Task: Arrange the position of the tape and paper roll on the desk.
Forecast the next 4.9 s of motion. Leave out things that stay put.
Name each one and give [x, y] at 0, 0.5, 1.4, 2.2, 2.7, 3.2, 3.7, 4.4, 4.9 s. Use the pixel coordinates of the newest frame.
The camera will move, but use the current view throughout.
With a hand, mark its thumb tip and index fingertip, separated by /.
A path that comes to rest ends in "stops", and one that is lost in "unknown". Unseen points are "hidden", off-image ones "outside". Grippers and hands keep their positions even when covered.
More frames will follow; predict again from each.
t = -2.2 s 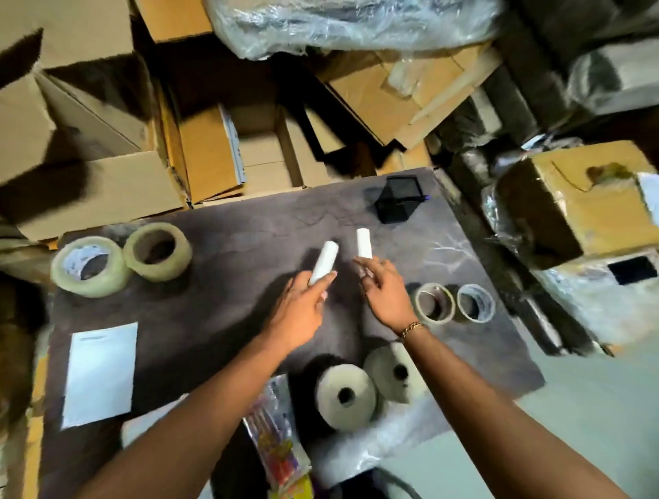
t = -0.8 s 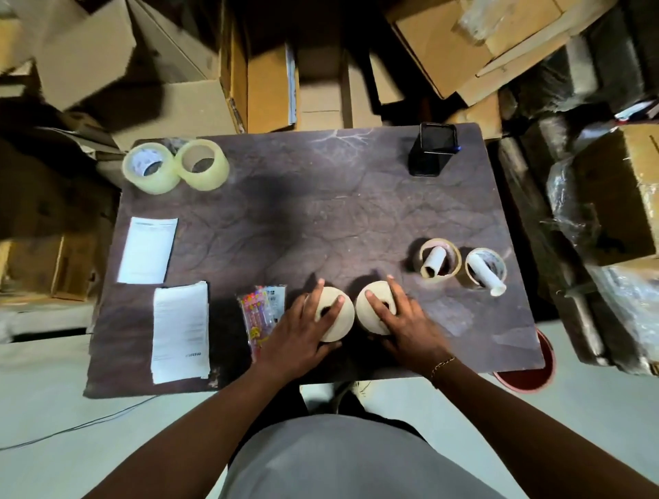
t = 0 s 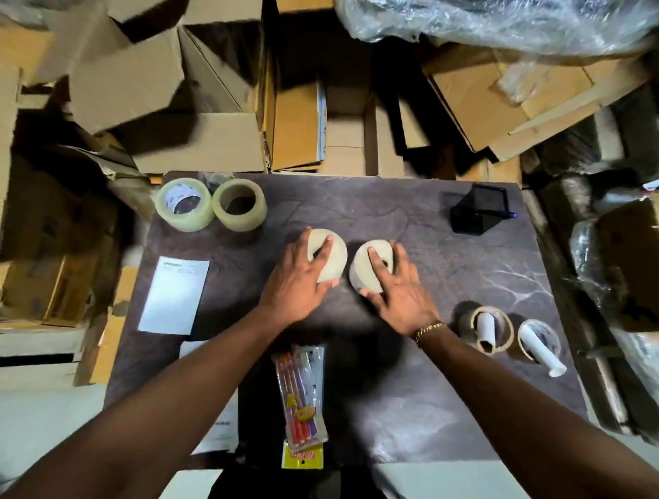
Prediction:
white label roll: [323, 255] [302, 198] [315, 199] stops
white label roll: [372, 266] [344, 200] [356, 204] stops
thick stack of printed slips: [216, 412] [216, 412] hidden [221, 382] [238, 370] [239, 367] [236, 338] [209, 283] [217, 287]
pen packet with yellow header: [299, 401] [299, 401] [299, 401] [303, 388] [328, 359] stops
bunch of red and purple pens: [297, 401] [297, 401] [297, 401] [297, 408] [289, 373] stops
left hand: [334, 281]/[328, 237] [313, 219]/[304, 181] [326, 221]/[322, 185] [210, 376]/[210, 364] [180, 415]/[194, 392] [170, 411]/[188, 386] [153, 395]/[170, 392] [139, 317]/[152, 299] [152, 319]/[165, 296]
right hand: [365, 288]/[373, 247] [333, 216]/[339, 181] [339, 216]/[356, 185] [278, 402]/[277, 385] [228, 414]/[218, 395] [220, 405]/[203, 386] [212, 395]/[193, 398] [188, 314]/[174, 301] [193, 314]/[195, 294]

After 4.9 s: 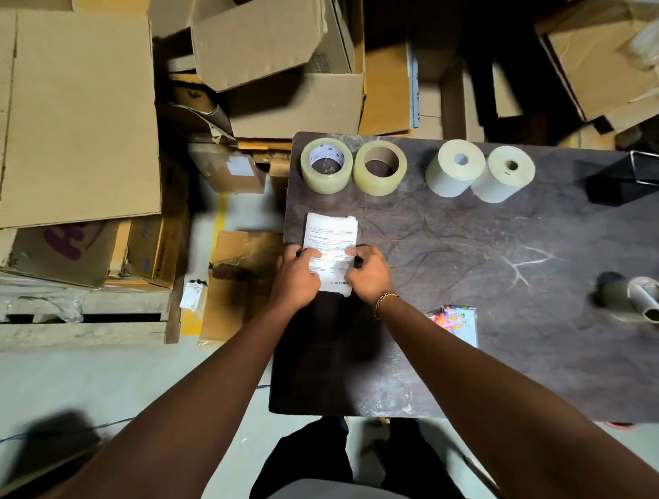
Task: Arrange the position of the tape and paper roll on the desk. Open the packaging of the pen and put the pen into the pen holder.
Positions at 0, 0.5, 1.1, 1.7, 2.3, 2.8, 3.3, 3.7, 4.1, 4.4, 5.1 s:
thick stack of printed slips: [331, 252] [331, 251] [332, 252] [332, 251] [346, 278] [346, 254] [346, 248] [341, 250] [336, 243] [339, 244] [342, 247]
pen packet with yellow header: [447, 321] [447, 321] [447, 321] [447, 321] [447, 321] [447, 321] [447, 321] hidden hidden hidden [427, 329]
bunch of red and purple pens: [445, 321] [445, 321] [445, 321] [445, 321] [445, 321] [445, 321] [445, 321] hidden hidden hidden [445, 339]
left hand: [311, 276]/[316, 256] [310, 290]/[316, 253] [321, 289]/[308, 246] [322, 267]/[307, 243] [330, 263]/[330, 249] [321, 276]/[336, 271] [323, 269]/[328, 261] [336, 294]/[325, 249] [325, 281]/[327, 250] [337, 292]/[325, 249] [457, 377]/[462, 363]
right hand: [350, 273]/[345, 255] [348, 274]/[351, 248] [348, 275]/[353, 271] [349, 257]/[350, 266] [352, 253]/[355, 245] [363, 269]/[364, 253] [362, 270]/[363, 260] [359, 270]/[364, 239] [353, 266]/[354, 235] [361, 263]/[370, 230] [466, 389]/[470, 372]

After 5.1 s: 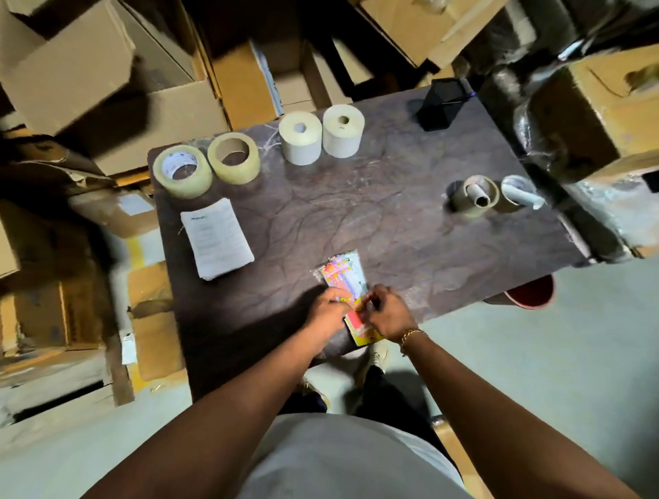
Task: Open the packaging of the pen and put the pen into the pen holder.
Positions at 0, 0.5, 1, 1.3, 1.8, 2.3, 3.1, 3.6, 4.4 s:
pen packet with yellow header: [341, 286] [415, 266] [485, 209] [479, 216] [450, 188] [427, 163] [456, 101] [444, 111] [405, 206]
bunch of red and purple pens: [339, 285] [436, 261] [521, 241] [521, 236] [488, 207] [465, 180] [488, 146] [484, 166] [491, 239]
left hand: [350, 311]/[351, 298] [374, 278]/[376, 267] [420, 215]/[428, 220] [428, 216]/[425, 223] [414, 203]/[418, 186] [407, 179]/[409, 157] [439, 131]/[461, 101] [438, 130]/[450, 107] [407, 214]/[415, 199]
right hand: [362, 318]/[363, 303] [403, 275]/[384, 252] [435, 227]/[437, 217] [434, 216]/[433, 214] [427, 207]/[426, 198] [435, 226]/[424, 218] [439, 163]/[423, 161] [448, 172]/[430, 174] [477, 254]/[466, 251]

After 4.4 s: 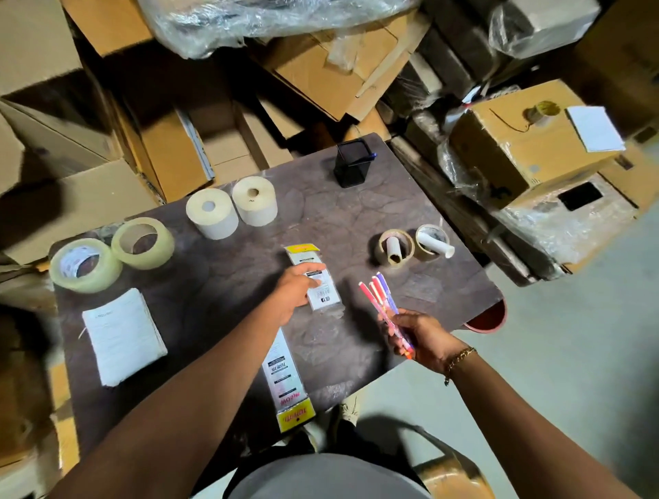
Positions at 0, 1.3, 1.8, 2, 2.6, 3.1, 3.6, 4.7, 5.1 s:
pen packet with yellow header: [314, 278] [328, 302] stops
long pen packet with yellow header: [283, 379] [283, 379] [283, 379] [283, 379] [283, 379] [283, 379] [282, 374] [288, 319] [299, 249]
bunch of red and purple pens: [387, 314] [389, 200] [385, 167] [376, 137] [354, 150] [350, 156] stops
left hand: [318, 286]/[326, 268] [381, 226]/[389, 227] [388, 175]/[378, 193] [372, 157]/[365, 158] [352, 172]/[343, 160] [309, 244]/[310, 230] [275, 376]/[281, 371] [282, 321]/[301, 309] [286, 270]/[284, 263]
right hand: [388, 320]/[377, 319] [379, 189]/[379, 195] [382, 156]/[385, 156] [385, 120]/[391, 119] [354, 127]/[354, 126] [336, 221]/[336, 218] [295, 366]/[291, 361] [318, 277]/[308, 273] [323, 273]/[332, 263]

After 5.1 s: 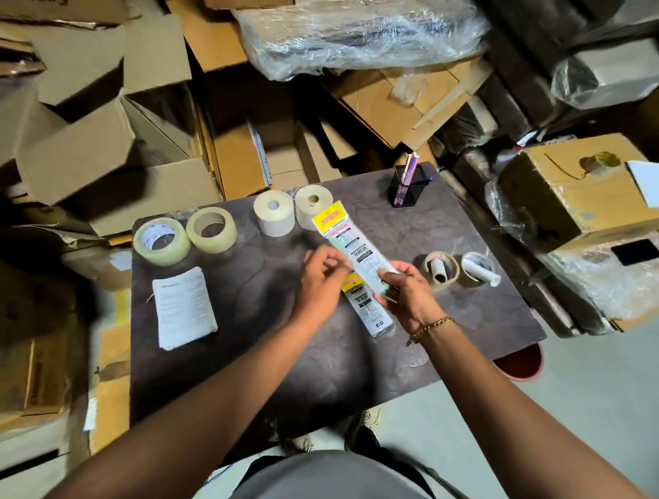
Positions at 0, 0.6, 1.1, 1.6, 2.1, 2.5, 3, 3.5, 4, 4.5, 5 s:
long pen packet with yellow header: [356, 251] [333, 247] [335, 236] [360, 212] [348, 203] [346, 207] [354, 215] [355, 210] [364, 270] [371, 307] [371, 307]
bunch of green, blue and orange pens: hidden hidden hidden hidden [371, 275] [376, 277] [380, 287] [382, 293] [446, 321] [410, 303] [403, 308]
left hand: [348, 264]/[347, 258] [344, 271]/[355, 246] [347, 255]/[355, 230] [366, 247]/[385, 222] [362, 238]/[377, 218] [361, 240]/[372, 219] [368, 247]/[381, 225] [368, 242]/[379, 222] [380, 289]/[389, 277] [386, 239]/[397, 248] [402, 237]/[406, 255]
right hand: [376, 275]/[386, 267] [357, 288]/[354, 274] [365, 286]/[357, 286] [378, 273]/[359, 272] [374, 258]/[361, 260] [382, 259]/[363, 263] [384, 269]/[374, 271] [380, 290]/[368, 288] [449, 328]/[438, 329] [412, 306]/[406, 309] [390, 286]/[392, 295]

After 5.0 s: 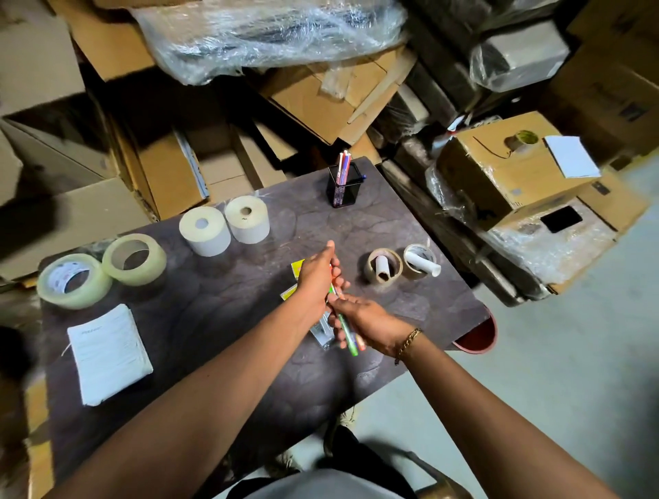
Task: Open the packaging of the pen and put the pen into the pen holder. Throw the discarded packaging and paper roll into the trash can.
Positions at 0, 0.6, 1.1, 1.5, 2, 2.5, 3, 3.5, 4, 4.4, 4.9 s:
pen packet with yellow header: [319, 332] [319, 332] [319, 332] [319, 332] [319, 332] [319, 332] [309, 315] [400, 288] [521, 318] [482, 324] hidden
long pen packet with yellow header: [323, 321] [323, 321] [323, 321] [323, 321] [323, 321] [323, 321] [317, 305] [427, 259] [551, 315] [503, 328] [503, 306]
bunch of green, blue and orange pens: [343, 319] [364, 242] [381, 187] [363, 147] [346, 167] stops
left hand: [334, 245]/[338, 264] [363, 205]/[372, 222] [363, 183]/[373, 215] [335, 177]/[339, 183] [341, 184]/[343, 181] [302, 251]/[306, 247] [313, 329]/[315, 318] [409, 291]/[407, 269] [528, 329]/[530, 305] [487, 328]/[486, 321] [503, 298]/[496, 293]
right hand: [326, 299]/[329, 308] [354, 233]/[355, 245] [370, 176]/[375, 184] [358, 137]/[362, 145] [348, 152]/[354, 161] [335, 236]/[333, 233] [323, 335]/[321, 325] [420, 287]/[423, 281] [557, 336]/[556, 322] [506, 329]/[503, 328] [518, 301]/[517, 296]

